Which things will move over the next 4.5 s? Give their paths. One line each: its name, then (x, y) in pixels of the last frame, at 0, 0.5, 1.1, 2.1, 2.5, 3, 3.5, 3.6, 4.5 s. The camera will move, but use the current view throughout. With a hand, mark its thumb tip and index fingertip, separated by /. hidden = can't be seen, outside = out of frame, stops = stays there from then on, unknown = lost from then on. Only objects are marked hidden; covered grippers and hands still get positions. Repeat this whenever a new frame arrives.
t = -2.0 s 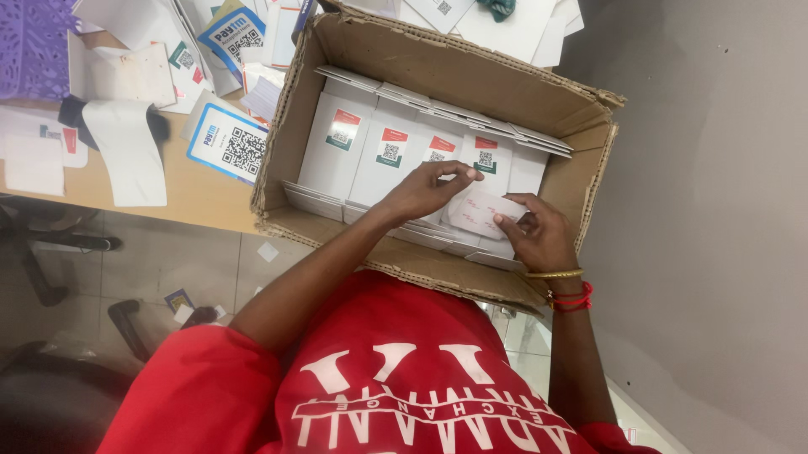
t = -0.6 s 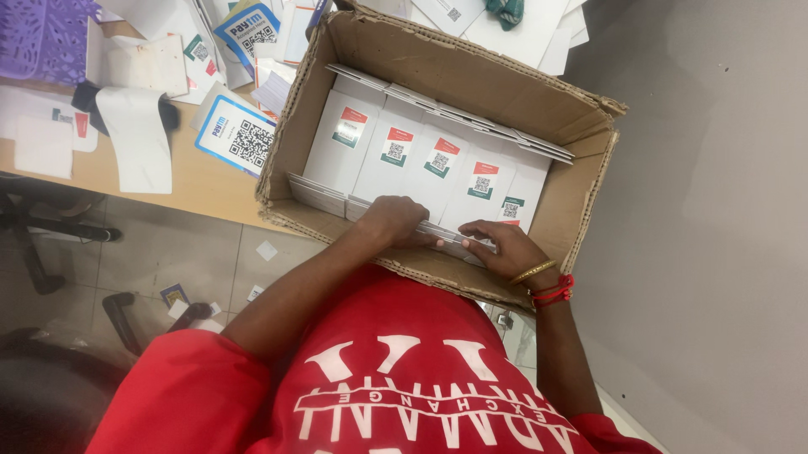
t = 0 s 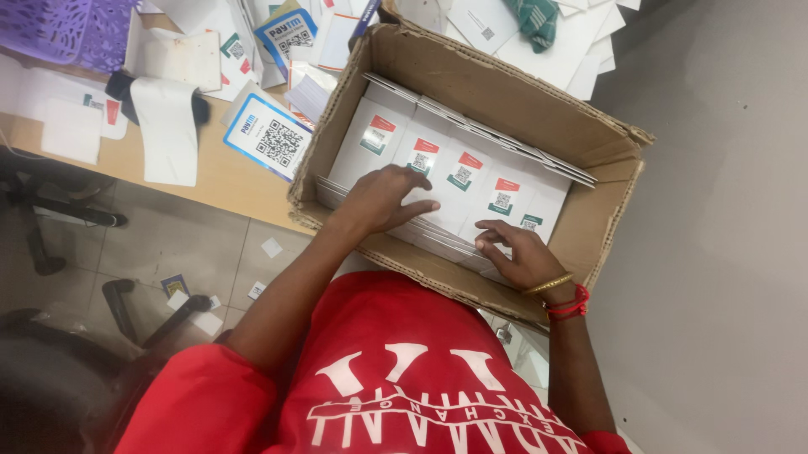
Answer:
white folded QR card stand: hidden (229, 3) (245, 3) outside (454, 139) (566, 152) (504, 187) (500, 190) (498, 198)
left hand: (434, 205)/(424, 188) (285, 70)/(272, 48) (279, 62)/(218, 2) outside (420, 118)/(415, 77) (449, 228)/(449, 207) (456, 247)/(464, 212) (467, 257)/(474, 232) (484, 262)/(496, 254)
right hand: (479, 245)/(479, 227) (432, 186)/(435, 172) (412, 180)/(417, 168) (430, 187)/(432, 174) (495, 172)/(500, 135) (612, 161)/(604, 157) (540, 179)/(553, 178) (534, 182)/(556, 178) (500, 220)/(508, 200)

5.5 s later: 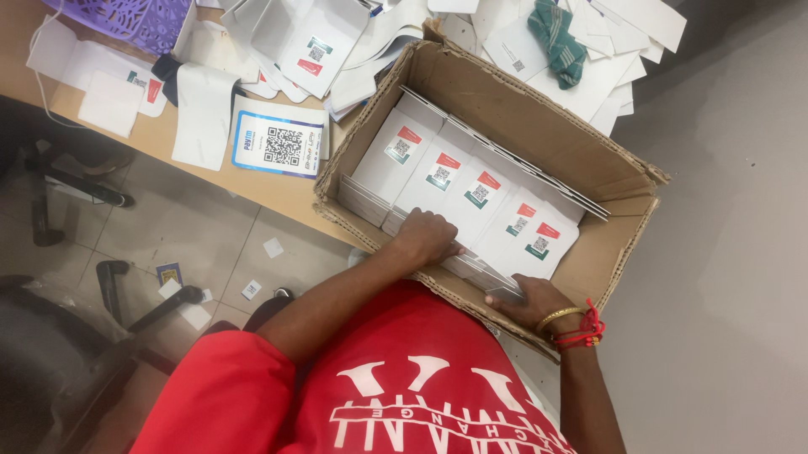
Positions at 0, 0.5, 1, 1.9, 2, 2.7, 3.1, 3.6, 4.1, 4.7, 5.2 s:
white folded QR card stand: (540, 246) (568, 237) stops
white folded QR card stand: hidden hidden (264, 11) outside outside (457, 194) (447, 171) (438, 169) (426, 183) (425, 169) (420, 172)
left hand: (463, 254)/(441, 244) (472, 247)/(463, 230) (438, 158)/(442, 146) outside outside (457, 142)/(462, 129) (446, 194)/(448, 182) (440, 223)/(440, 199) (423, 245)/(407, 228) (423, 237)/(411, 219) (423, 239)/(412, 224)
right hand: (484, 299)/(510, 282) (478, 269)/(490, 248) (452, 249)/(459, 234) (461, 230)/(472, 214) (468, 225)/(480, 205) (477, 258)/(462, 228) (456, 231)/(445, 195) (442, 225)/(436, 194) (436, 208)/(446, 191) (429, 194)/(458, 162) (425, 197)/(462, 145)

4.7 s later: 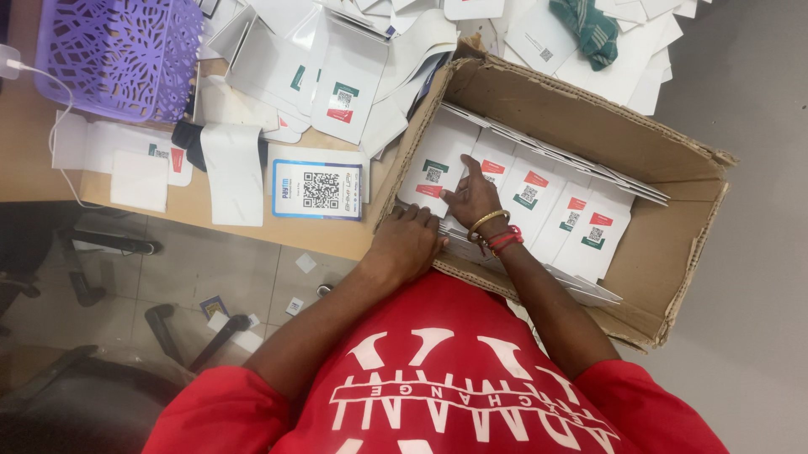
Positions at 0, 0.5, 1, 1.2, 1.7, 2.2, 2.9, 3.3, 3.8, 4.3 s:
white folded QR card stand: (434, 174) (431, 178) (451, 177) stops
white folded QR card stand: (346, 93) (346, 93) (346, 93) (346, 93) (375, 92) (494, 133) (503, 192) (492, 198) (486, 199) (493, 202)
left hand: (445, 240)/(429, 224) (445, 243)/(431, 229) (369, 72)/(368, 48) (364, 56)/(364, 23) (349, 41)/(346, 33) (424, 29)/(426, 21) (497, 205)/(495, 194) (480, 246)/(477, 234) (463, 242)/(471, 223) (465, 249)/(458, 233)
right hand: (442, 194)/(466, 157) (439, 198)/(467, 139) (460, 185)/(473, 161) (480, 186)/(491, 168) (494, 205)/(503, 192) (544, 173)/(529, 158) (508, 200)/(505, 193) (501, 193)/(514, 188) (498, 186)/(516, 180) (492, 189)/(506, 174)

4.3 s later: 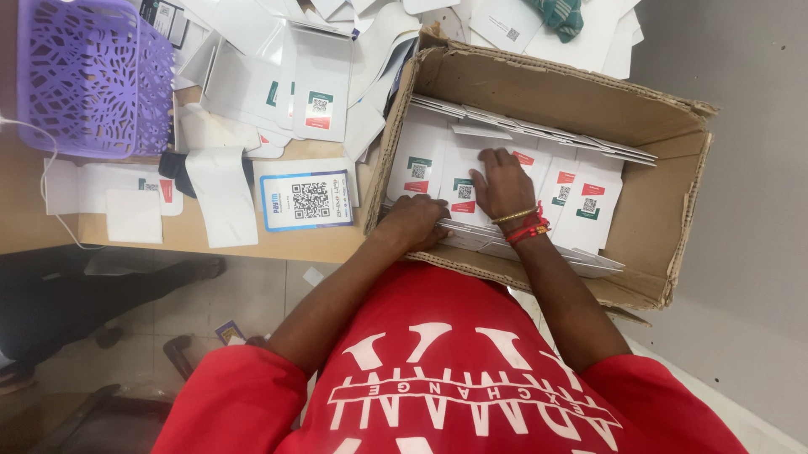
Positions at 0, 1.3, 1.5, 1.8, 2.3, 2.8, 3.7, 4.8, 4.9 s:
white folded QR card stand: (319, 101) (319, 101) (319, 101) (319, 101) (319, 101) (319, 101) (319, 101) outside (410, 2)
left hand: (449, 237)/(442, 222) (444, 232)/(439, 218) (459, 223)/(432, 208) (459, 197)/(417, 229) (457, 202)/(416, 205) (455, 211)/(413, 221) (422, 159)/(422, 127) (335, 11)/(350, 22) (406, 50)/(415, 56)
right hand: (470, 173)/(483, 157) (453, 167)/(464, 127) (454, 166)/(465, 128) (456, 167)/(465, 129) (468, 165)/(463, 130) (476, 166)/(465, 134) (471, 169)/(468, 143) (527, 180)/(556, 142) (532, 176)/(575, 131)

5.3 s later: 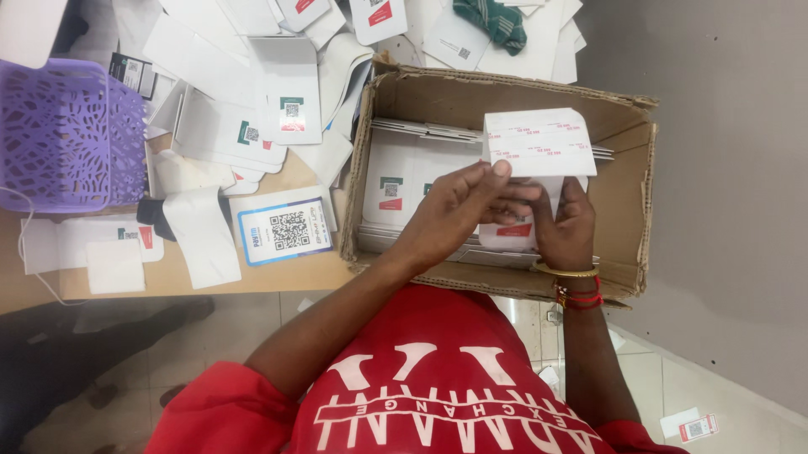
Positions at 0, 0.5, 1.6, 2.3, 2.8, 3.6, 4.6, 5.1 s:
white folded QR card stand: (520, 189) (495, 212) (479, 202) (476, 206) (477, 201) stops
left hand: (505, 172)/(525, 179) (487, 250)/(472, 219) (465, 243)/(458, 213) (460, 245)/(458, 233) stops
right hand: (535, 190)/(540, 176) (508, 199)/(507, 197) (495, 183)/(500, 186) (485, 194)/(507, 166) (455, 198)/(467, 157) (454, 193)/(469, 152) (460, 190)/(479, 150) (452, 186)/(474, 149)

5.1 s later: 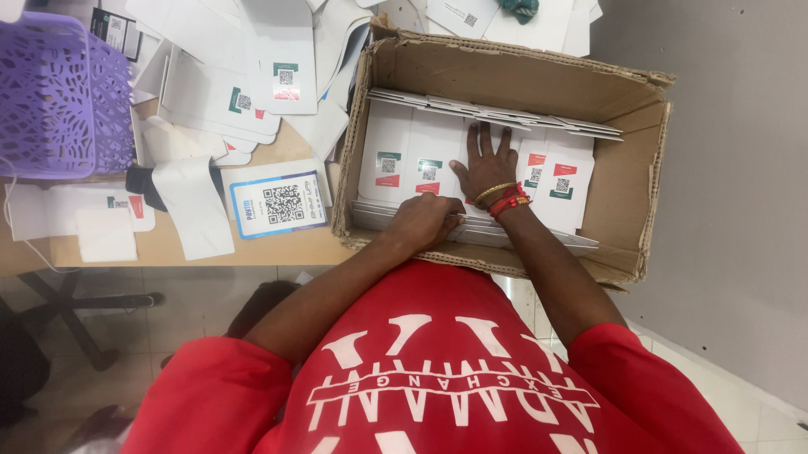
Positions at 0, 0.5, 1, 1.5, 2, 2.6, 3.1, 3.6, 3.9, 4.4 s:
white folded QR card stand: (285, 71) (285, 71) (285, 71) (283, 74) (344, 58) (515, 193) (525, 187) (529, 197) (521, 187) (505, 184)
left hand: (461, 220)/(458, 212) (457, 183)/(455, 180) (287, 36)/(279, 11) (291, 10)/(294, 5) outside (483, 134)/(477, 92) (522, 225)/(511, 190) (507, 234)/(502, 224) (499, 232)/(497, 213) (493, 229)/(477, 222)
right hand: (451, 163)/(475, 125) (459, 171)/(482, 135) (484, 178)/(502, 152) (492, 182)/(508, 165) (537, 142)/(535, 127) (545, 177)/(541, 160) (551, 172)/(562, 158) (507, 183)/(518, 155) (498, 163)/(512, 134) (485, 168)/(506, 130)

